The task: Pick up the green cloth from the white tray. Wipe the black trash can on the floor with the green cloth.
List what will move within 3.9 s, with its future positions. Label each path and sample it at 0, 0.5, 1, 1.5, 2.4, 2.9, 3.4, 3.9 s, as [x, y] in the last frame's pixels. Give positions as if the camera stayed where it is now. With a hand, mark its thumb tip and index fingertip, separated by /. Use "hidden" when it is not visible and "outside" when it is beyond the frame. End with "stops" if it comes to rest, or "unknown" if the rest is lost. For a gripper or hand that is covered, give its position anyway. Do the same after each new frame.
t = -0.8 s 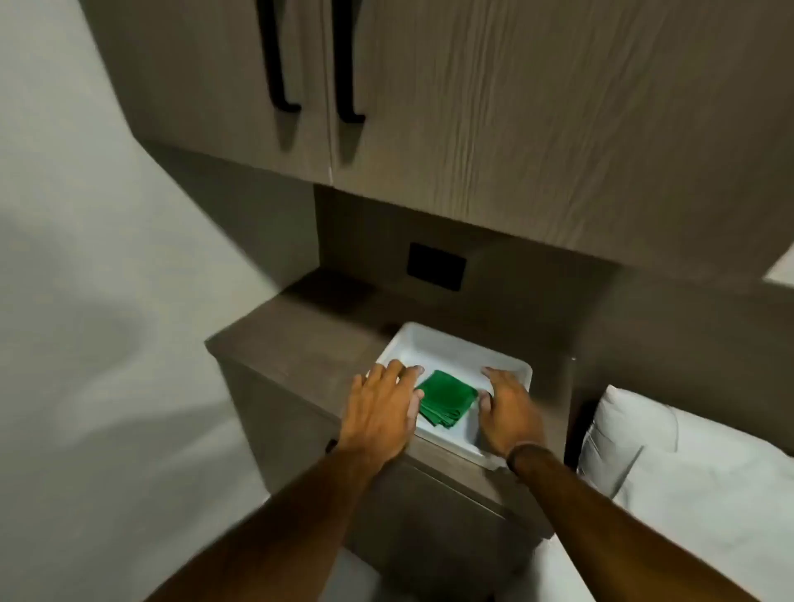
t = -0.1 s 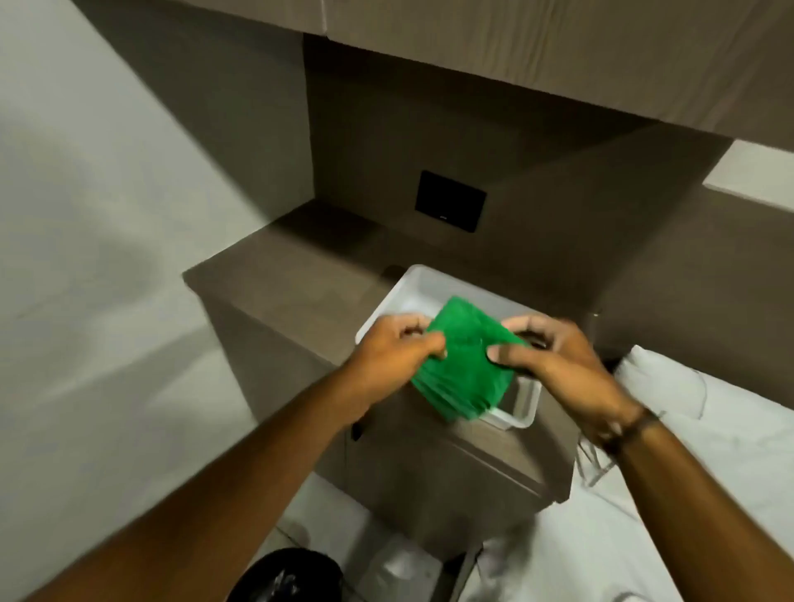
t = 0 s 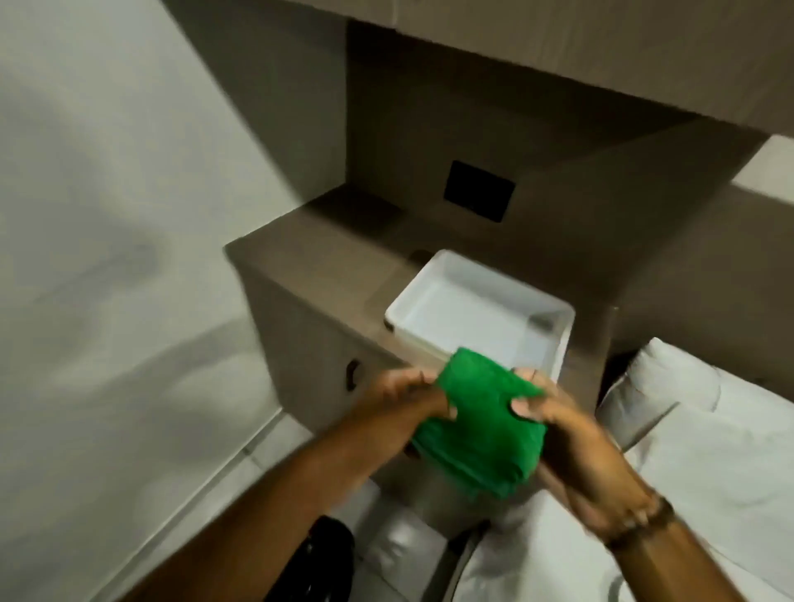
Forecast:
green cloth: [481, 422] outside [315, 534] [274, 580] [319, 582] [303, 514] [346, 539] [327, 531]
black round trash can: [316, 565] [316, 565] [305, 576] [316, 571] [312, 570] [310, 574] [311, 571] [316, 548]
left hand: [455, 415]/[461, 403] outside outside/[233, 580] outside/[242, 580] outside/[244, 582] outside/[239, 581] outside/[243, 581] outside
right hand: [503, 415]/[486, 390] outside [300, 557]/[303, 520] outside/[262, 570] [305, 601]/[308, 578] [297, 536]/[301, 521] [336, 558]/[337, 542] [323, 553]/[316, 531]

